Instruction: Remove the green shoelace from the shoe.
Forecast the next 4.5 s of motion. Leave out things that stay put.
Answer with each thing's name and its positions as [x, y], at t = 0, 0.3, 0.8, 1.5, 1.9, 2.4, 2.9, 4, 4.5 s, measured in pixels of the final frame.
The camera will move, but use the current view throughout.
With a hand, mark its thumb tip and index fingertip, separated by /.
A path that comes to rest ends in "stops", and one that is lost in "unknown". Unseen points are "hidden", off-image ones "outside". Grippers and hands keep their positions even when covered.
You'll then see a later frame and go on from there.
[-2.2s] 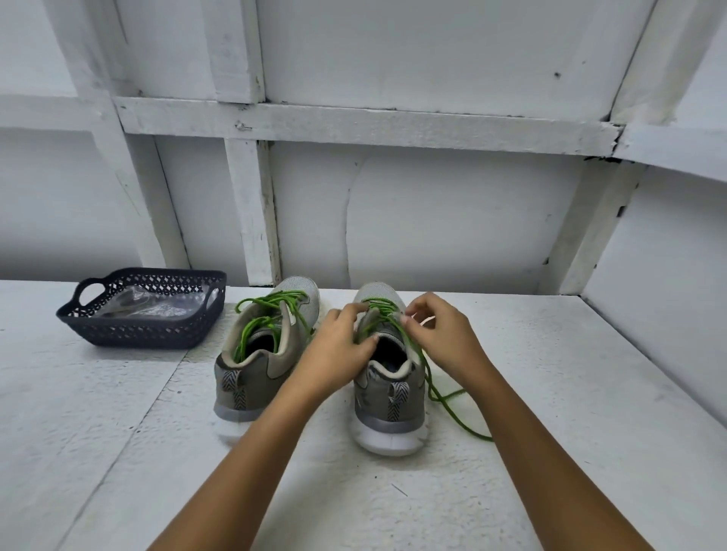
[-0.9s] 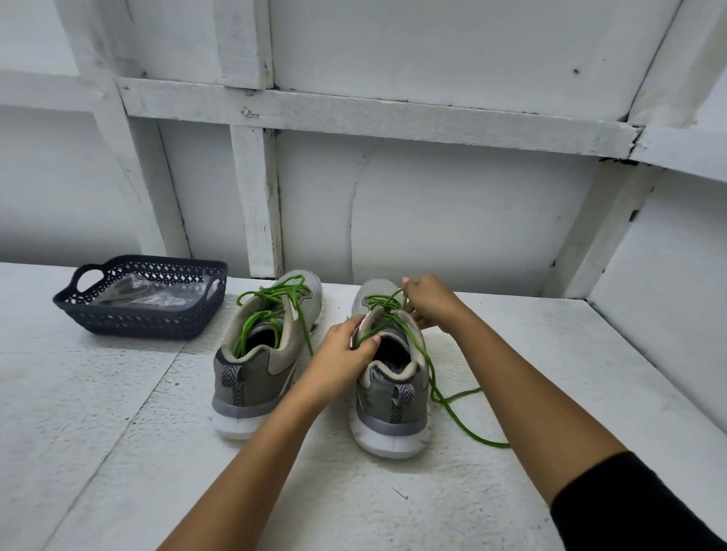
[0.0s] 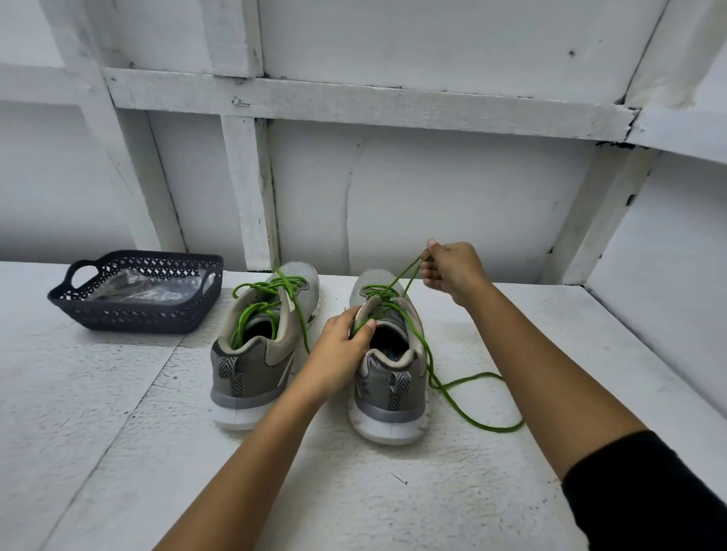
left hand: [376, 319]/[375, 303] [373, 319]/[375, 302] [376, 320]/[377, 300] [373, 320]/[372, 304] [376, 319]/[375, 302] [356, 290]/[369, 307] [371, 294]/[379, 297] [368, 285]/[371, 291] [361, 275]/[367, 281]
right hand: [427, 240]/[421, 258] [417, 258]/[415, 271] [404, 276]/[408, 284] [450, 231]/[440, 244] [407, 281]/[410, 291] [421, 277]/[419, 298] [406, 304]/[399, 301] [411, 305]/[401, 315] [411, 304]/[399, 312]

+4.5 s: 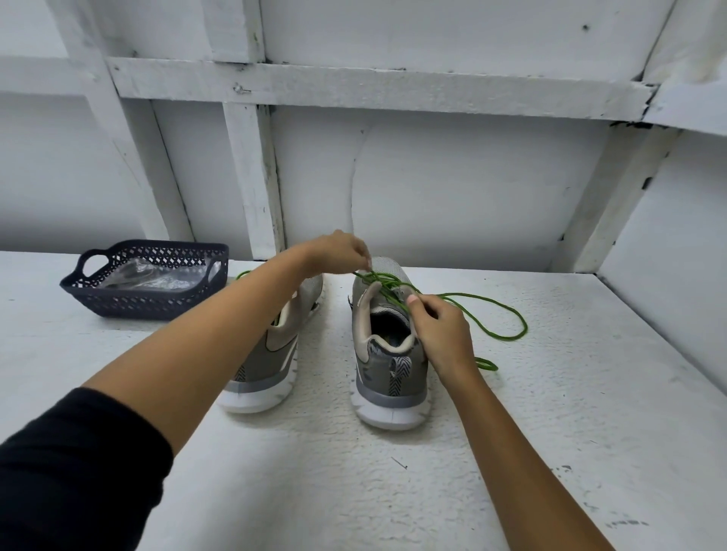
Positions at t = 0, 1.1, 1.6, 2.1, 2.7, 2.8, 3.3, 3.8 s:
green shoelace: [398, 285] [391, 283] [391, 283] [387, 281] [386, 281] [383, 280] [386, 279] [391, 282]
left hand: [364, 262]/[371, 268] [359, 243]/[363, 248] [375, 280]/[376, 279] [345, 238]/[359, 224] [319, 237]/[318, 235] [302, 235]/[301, 227] [367, 273]/[354, 280] [380, 277]/[380, 277]

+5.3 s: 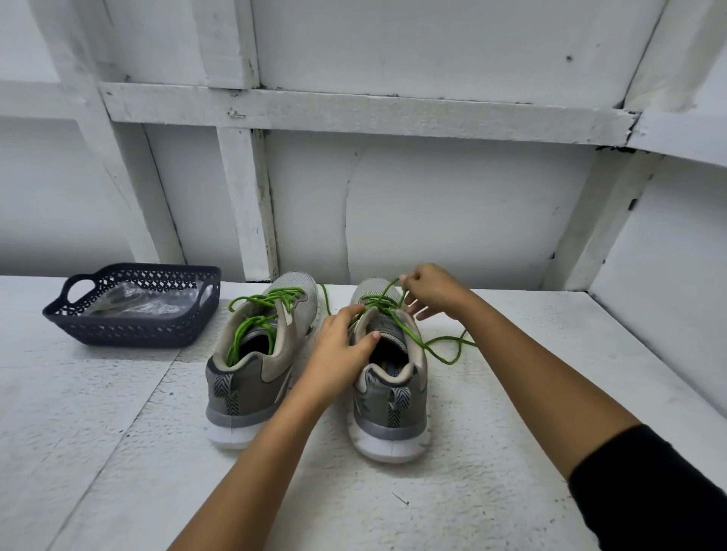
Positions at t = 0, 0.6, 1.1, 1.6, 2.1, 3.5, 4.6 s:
left hand: [377, 330]/[366, 303] [378, 330]/[372, 308] [376, 329]/[371, 305] [376, 330]/[371, 306] [376, 329]/[373, 307] [378, 316]/[372, 315] [381, 271]/[385, 270]
right hand: [400, 276]/[404, 293] [396, 297]/[403, 308] [397, 294]/[403, 310] [438, 250]/[428, 267] [457, 237]/[445, 245] [413, 289]/[415, 311] [405, 312]/[408, 323]

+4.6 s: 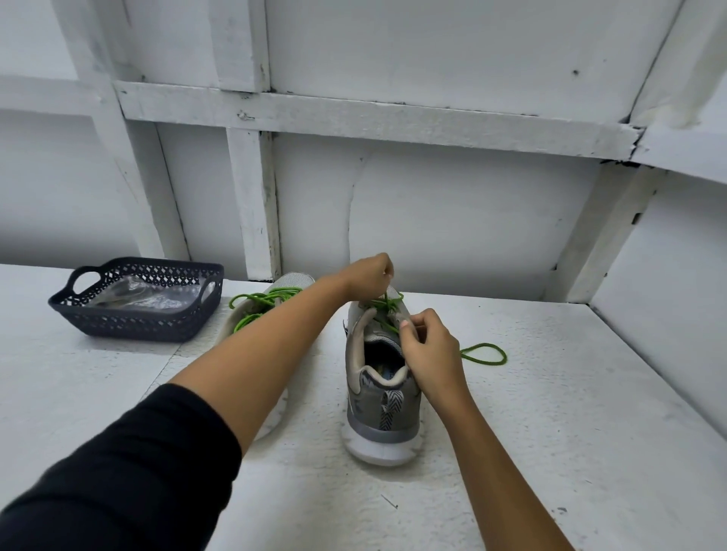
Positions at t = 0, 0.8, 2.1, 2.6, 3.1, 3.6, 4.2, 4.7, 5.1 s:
green shoelace: [386, 304] [374, 299] [365, 301] [373, 303] [358, 301] [355, 299] [379, 304] [366, 300] [372, 302]
left hand: [382, 275]/[386, 275] [361, 255]/[367, 256] [336, 260]/[331, 266] [362, 297]/[358, 303] [325, 265]/[338, 240] [323, 258]/[321, 261] [371, 298]/[357, 325] [364, 306]/[368, 304] [363, 306]/[367, 307]
right hand: [403, 316]/[406, 327] [405, 318]/[407, 327] [404, 317]/[406, 329] [403, 317]/[405, 326] [404, 315]/[407, 325] [405, 316]/[407, 326] [395, 308]/[390, 308] [390, 300]/[390, 289] [404, 291]/[405, 291]

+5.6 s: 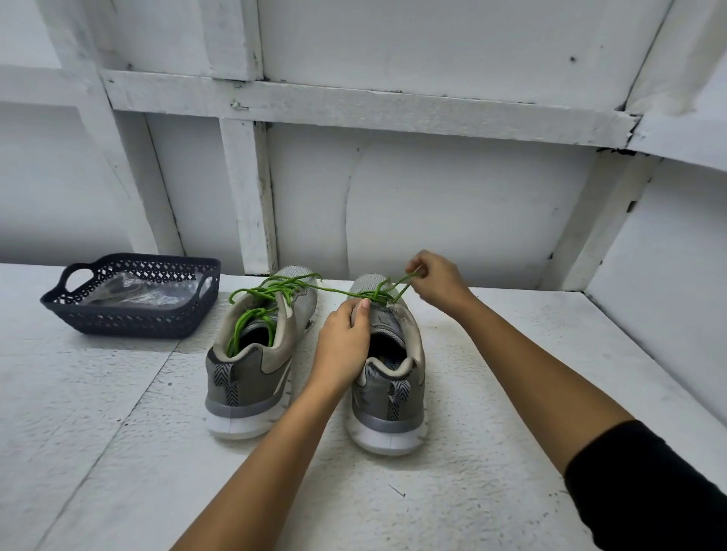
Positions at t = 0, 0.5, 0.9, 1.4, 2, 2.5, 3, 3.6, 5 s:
green shoelace: [377, 294] [378, 295] [377, 294] [381, 297] [398, 294] [390, 294] [389, 298] [409, 307] [391, 296]
left hand: [362, 298]/[365, 298] [363, 299]/[364, 299] [362, 298]/[365, 298] [363, 298]/[368, 301] [363, 299]/[364, 298] [363, 298]/[364, 299] [363, 299]/[364, 298] [360, 279]/[364, 305] [370, 265]/[368, 264]
right hand: [415, 278]/[407, 270] [406, 277]/[403, 286] [392, 292]/[398, 310] [410, 268]/[407, 289] [450, 248]/[440, 248] [397, 284]/[401, 295] [391, 300]/[402, 311] [423, 281]/[420, 303] [401, 310]/[399, 326]

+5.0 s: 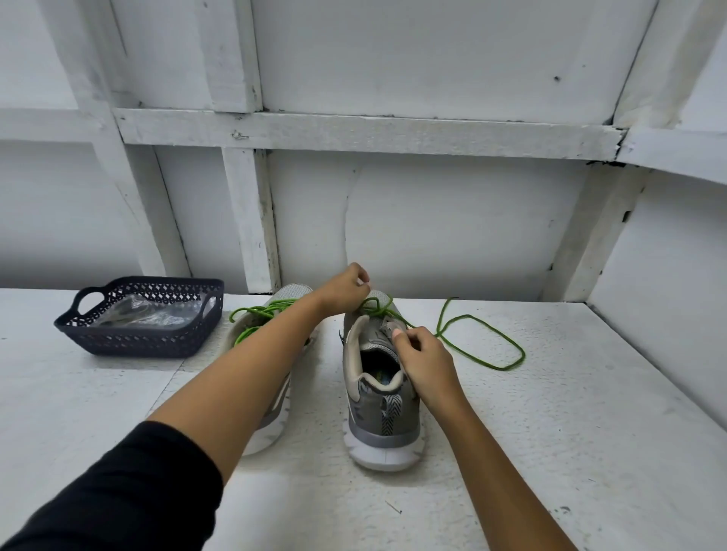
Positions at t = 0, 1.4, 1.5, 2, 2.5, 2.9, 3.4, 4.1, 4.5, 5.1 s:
green shoelace: [389, 311] [372, 310] [372, 309] [376, 313] [369, 311] [374, 312] [372, 312] [369, 312] [379, 312] [376, 308]
left hand: [366, 282]/[366, 280] [335, 236]/[337, 244] [316, 223]/[310, 235] [355, 309]/[341, 315] [300, 269]/[303, 255] [349, 291]/[346, 299] [355, 300]/[358, 295] [309, 267]/[308, 273] [368, 307]/[363, 315] [356, 315]/[359, 314]
right hand: [395, 325]/[395, 341] [396, 327]/[396, 343] [396, 326]/[396, 342] [395, 327]/[395, 341] [395, 326]/[393, 342] [395, 325]/[393, 341] [394, 325]/[394, 341] [394, 318]/[397, 345] [395, 307]/[387, 304] [387, 291]/[393, 299]

